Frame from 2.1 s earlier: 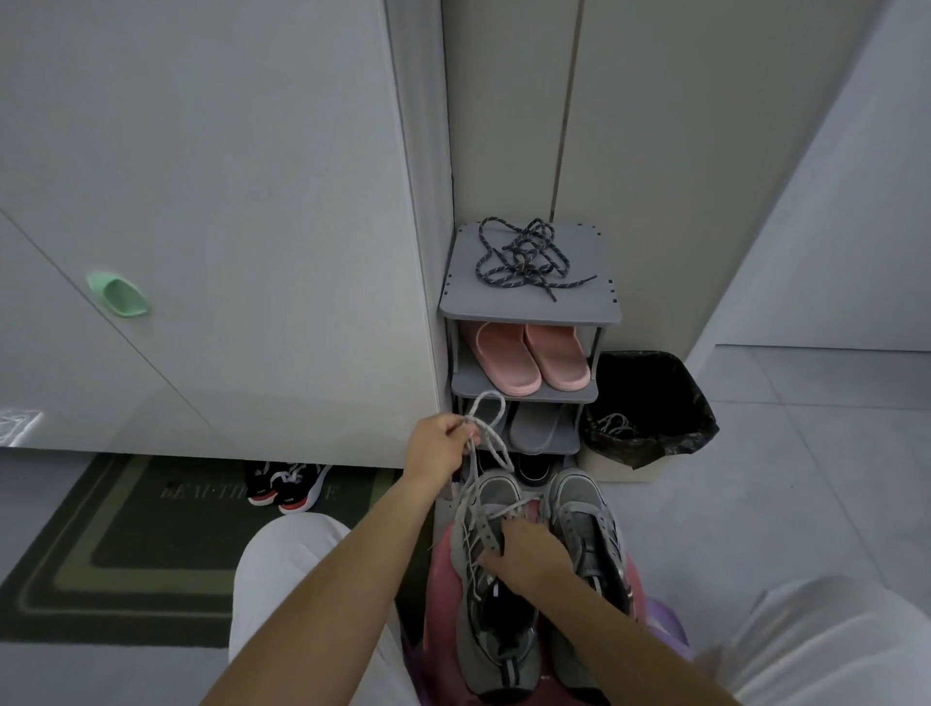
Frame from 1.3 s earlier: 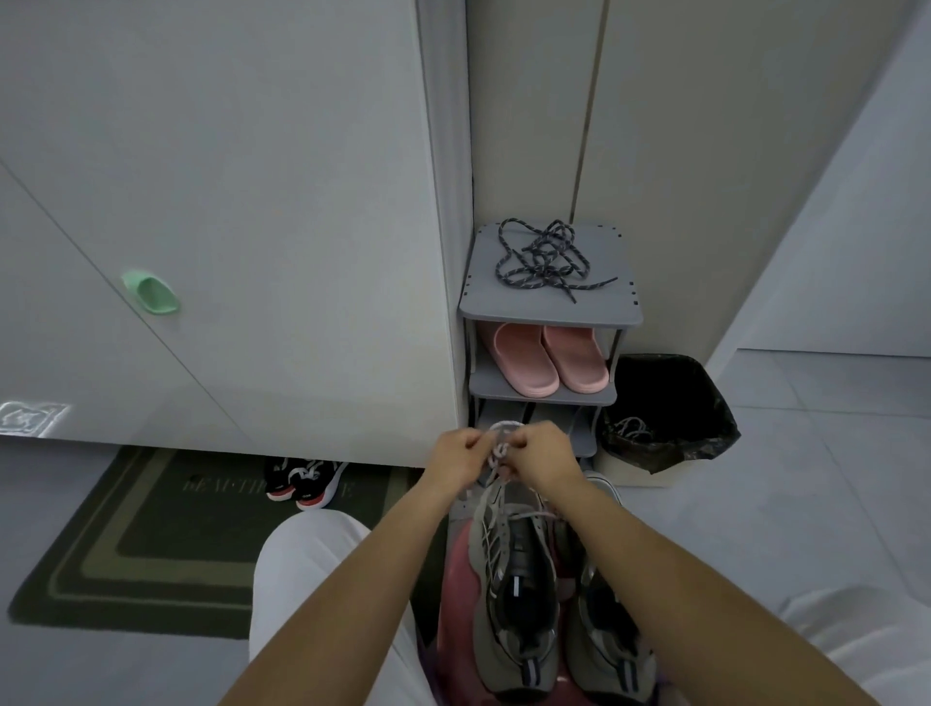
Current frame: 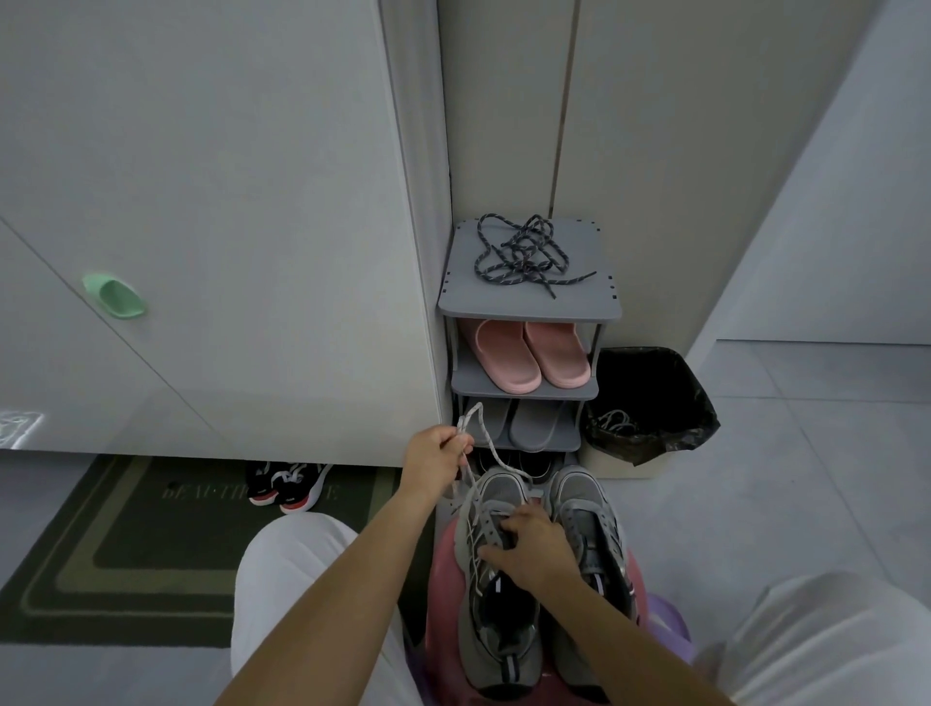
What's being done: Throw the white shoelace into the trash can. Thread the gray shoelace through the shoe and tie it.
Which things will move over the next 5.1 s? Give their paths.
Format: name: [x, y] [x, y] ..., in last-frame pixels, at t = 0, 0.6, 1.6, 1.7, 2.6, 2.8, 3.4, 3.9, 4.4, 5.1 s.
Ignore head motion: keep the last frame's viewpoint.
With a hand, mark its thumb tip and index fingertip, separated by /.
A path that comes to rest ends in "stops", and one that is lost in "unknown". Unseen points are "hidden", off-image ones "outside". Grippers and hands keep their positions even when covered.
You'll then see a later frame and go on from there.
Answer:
white shoelace: [477, 435] [472, 461] [475, 474] [476, 475] [462, 466] [483, 440] [508, 380] [535, 386] [651, 403] [614, 415]
gray sneaker: [499, 582] [499, 576] [501, 580] [501, 582] [501, 578] [499, 550] stops
left hand: [462, 436]/[474, 445] [469, 481]/[465, 494] [485, 502]/[473, 506] [479, 504]/[471, 510] [462, 475]/[467, 480] [487, 441]/[491, 444] [493, 340]/[507, 345] [529, 378]/[544, 393] [560, 396]/[569, 415] [517, 329]/[520, 334]
right hand: [478, 546]/[502, 522] [481, 492]/[482, 500] [510, 502]/[512, 503] [506, 501]/[510, 503] [505, 499]/[510, 476] [482, 470]/[481, 429] [487, 416]/[486, 398] [528, 408]/[530, 376] [654, 411]/[656, 414] [631, 310]/[641, 290]

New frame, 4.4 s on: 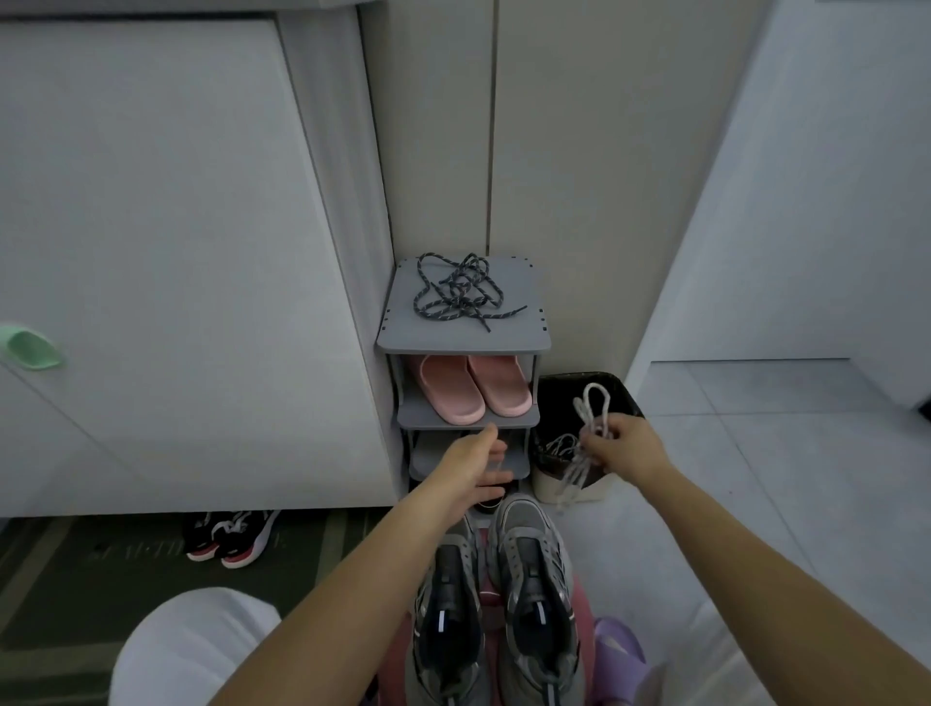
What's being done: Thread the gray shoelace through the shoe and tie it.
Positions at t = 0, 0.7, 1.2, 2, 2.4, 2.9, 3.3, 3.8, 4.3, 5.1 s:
white shoelace: [589, 426] [559, 444] stops
gray speckled shoelace: [454, 284] [454, 284] [459, 280] [483, 225] [497, 157] [507, 285] [485, 255] [448, 190] [457, 241] [476, 495]
left hand: [494, 426]/[505, 444] [451, 363]/[454, 368] [453, 304]/[454, 301] [415, 229]/[415, 233] [417, 148]/[419, 160] [448, 247]/[451, 240] [465, 255]/[486, 252] [399, 167]/[415, 147] [416, 218]/[435, 210] [438, 457]/[448, 470]
right hand: [583, 436]/[585, 438] [558, 340]/[568, 322] [491, 309]/[492, 308] [546, 217]/[542, 218] [557, 160]/[556, 160] [548, 216]/[536, 220] [507, 239]/[494, 216] [524, 248]/[522, 257] [507, 181]/[494, 179] [514, 438]/[506, 433]

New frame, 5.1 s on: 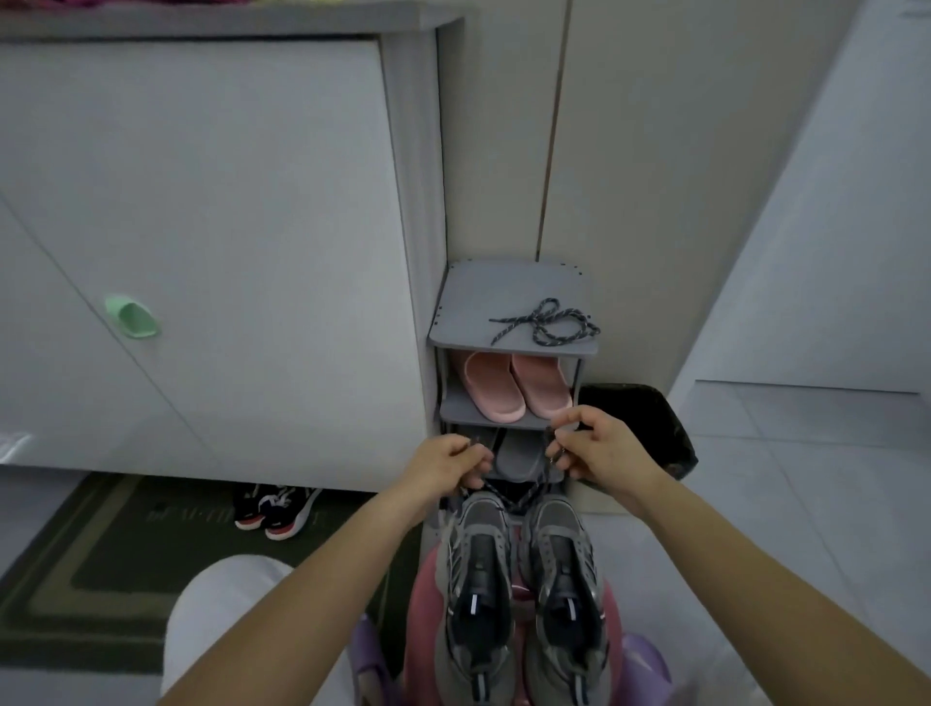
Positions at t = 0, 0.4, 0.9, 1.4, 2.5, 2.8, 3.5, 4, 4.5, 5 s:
gray speckled shoelace: [516, 488] [525, 496] [505, 504] [509, 524] [505, 535] [501, 534] [498, 532] [501, 533] [501, 530] [497, 546]
left hand: [482, 447]/[491, 461] [508, 500]/[506, 521] [497, 500]/[492, 516] [465, 500]/[450, 497] [484, 540]/[489, 529] [484, 540]/[489, 529] [487, 533]/[487, 529] [489, 524]/[479, 525] [484, 526]/[482, 517] [480, 530]/[482, 545]
right hand: [557, 435]/[550, 430] [570, 448]/[558, 445] [502, 516]/[508, 493] [518, 510]/[513, 511] [512, 523]/[511, 527] [510, 513]/[511, 516] [508, 523]/[505, 527] [509, 525]/[503, 525] [505, 530]/[504, 517] [509, 570]/[519, 565]

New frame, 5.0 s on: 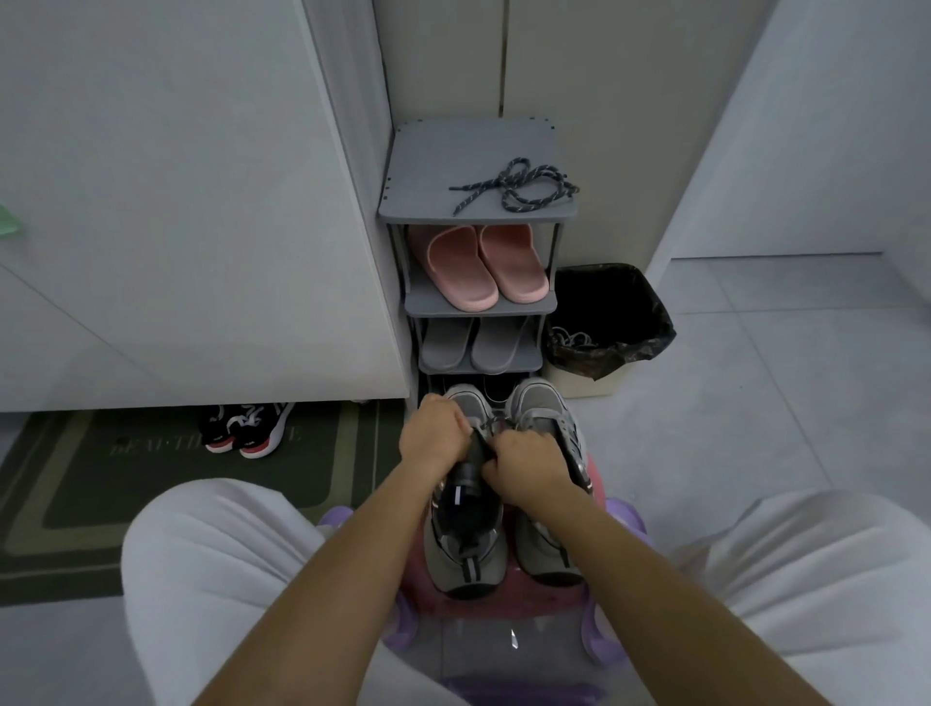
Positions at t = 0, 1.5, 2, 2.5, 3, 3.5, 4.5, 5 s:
gray speckled shoelace: [479, 434] [411, 447] [478, 450] [436, 435] [429, 456] [462, 439] [468, 448] [454, 450]
gray sneaker: [465, 495] [467, 514] stops
left hand: [459, 421]/[463, 434] [368, 448]/[373, 468] [472, 447]/[462, 442] [399, 428]/[410, 442] [426, 448]/[422, 462] [450, 431]/[445, 448] [458, 445]/[459, 450] [436, 449]/[439, 446]
right hand: [493, 454]/[502, 449] [502, 473]/[510, 479] [491, 471]/[507, 480] [503, 469]/[511, 474] [497, 469]/[508, 476] [505, 467]/[510, 468] stops

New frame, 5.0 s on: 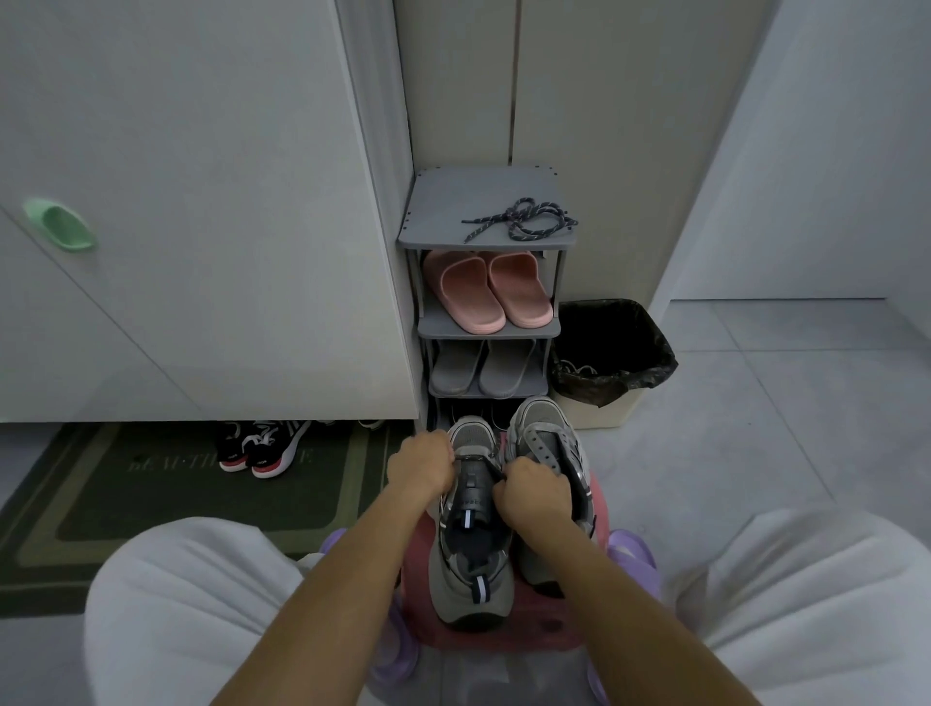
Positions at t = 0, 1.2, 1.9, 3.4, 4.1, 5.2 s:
gray speckled shoelace: [460, 460] [439, 457] [458, 354] [445, 417] [449, 452] [439, 445]
left hand: [442, 458]/[445, 456] [435, 420]/[440, 425] [415, 384]/[416, 394] [438, 438]/[432, 435] [457, 454]/[435, 450] [462, 456]/[451, 455]
right hand: [506, 475]/[513, 478] [476, 430]/[492, 424] [468, 338]/[464, 332] [458, 450]/[468, 458] [463, 449]/[466, 446] [457, 448]/[462, 456]

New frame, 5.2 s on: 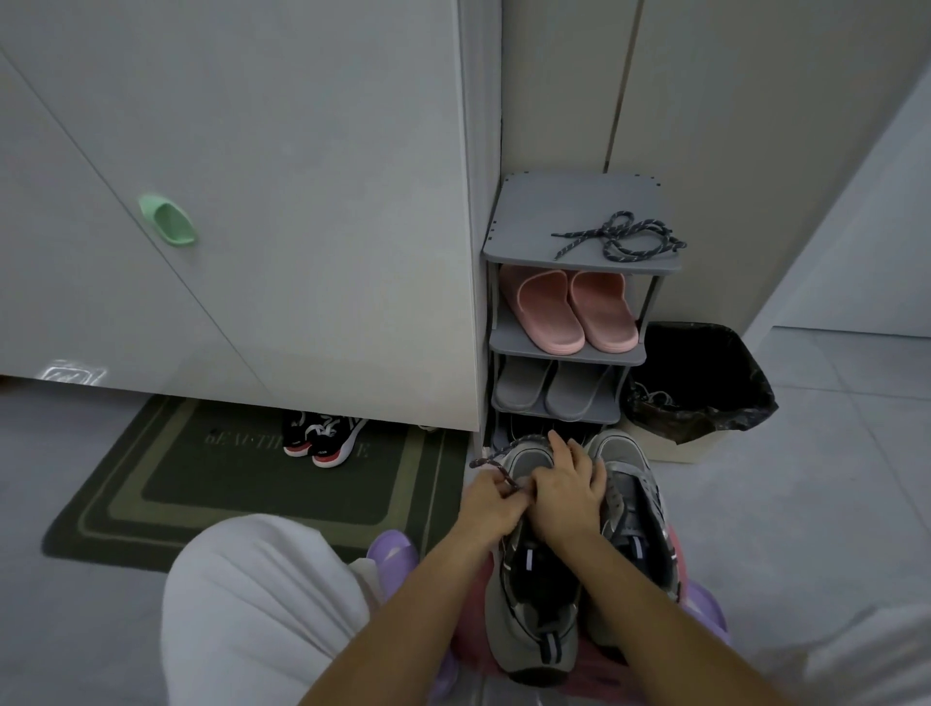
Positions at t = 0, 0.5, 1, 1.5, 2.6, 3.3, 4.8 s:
gray speckled shoelace: [506, 473] [563, 475] [540, 473] [568, 485] [553, 483] [582, 483] [553, 487]
left hand: [529, 489]/[519, 487] [520, 488]/[512, 474] [525, 493]/[516, 484] [520, 490]/[510, 498] [520, 485]/[508, 495] [505, 475]/[498, 487] [552, 506]/[555, 495]
right hand: [525, 479]/[528, 486] [609, 458]/[603, 461] [550, 469]/[552, 461] [619, 467]/[625, 466] [583, 465]/[584, 472] [660, 468]/[662, 473] [572, 474]/[569, 482]

